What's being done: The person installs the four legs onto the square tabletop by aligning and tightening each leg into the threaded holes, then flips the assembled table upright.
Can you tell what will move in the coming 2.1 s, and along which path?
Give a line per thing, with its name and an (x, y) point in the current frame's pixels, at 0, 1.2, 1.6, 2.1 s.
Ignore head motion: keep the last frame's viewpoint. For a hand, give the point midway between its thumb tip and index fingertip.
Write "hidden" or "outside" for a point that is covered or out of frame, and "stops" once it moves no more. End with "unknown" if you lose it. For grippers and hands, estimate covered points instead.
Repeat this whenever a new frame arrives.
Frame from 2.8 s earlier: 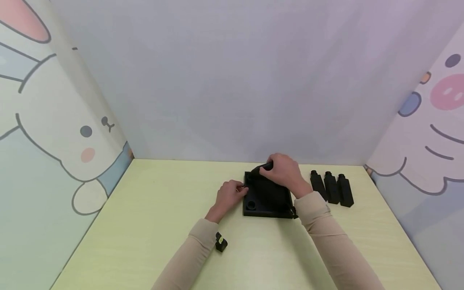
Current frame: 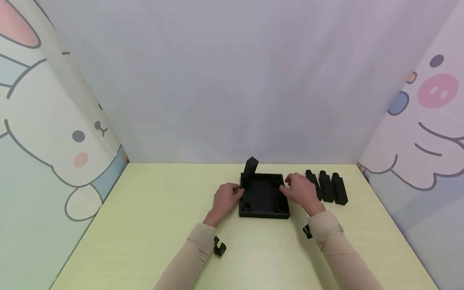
left hand: (243, 191) (242, 182) (251, 167) (252, 164)

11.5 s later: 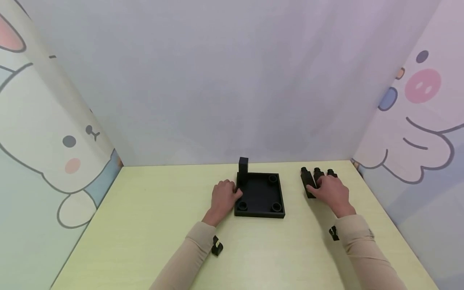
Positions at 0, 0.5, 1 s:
black square table leg: (309, 182) (307, 181) (305, 173)
right hand: (316, 192) (316, 192) (312, 177)

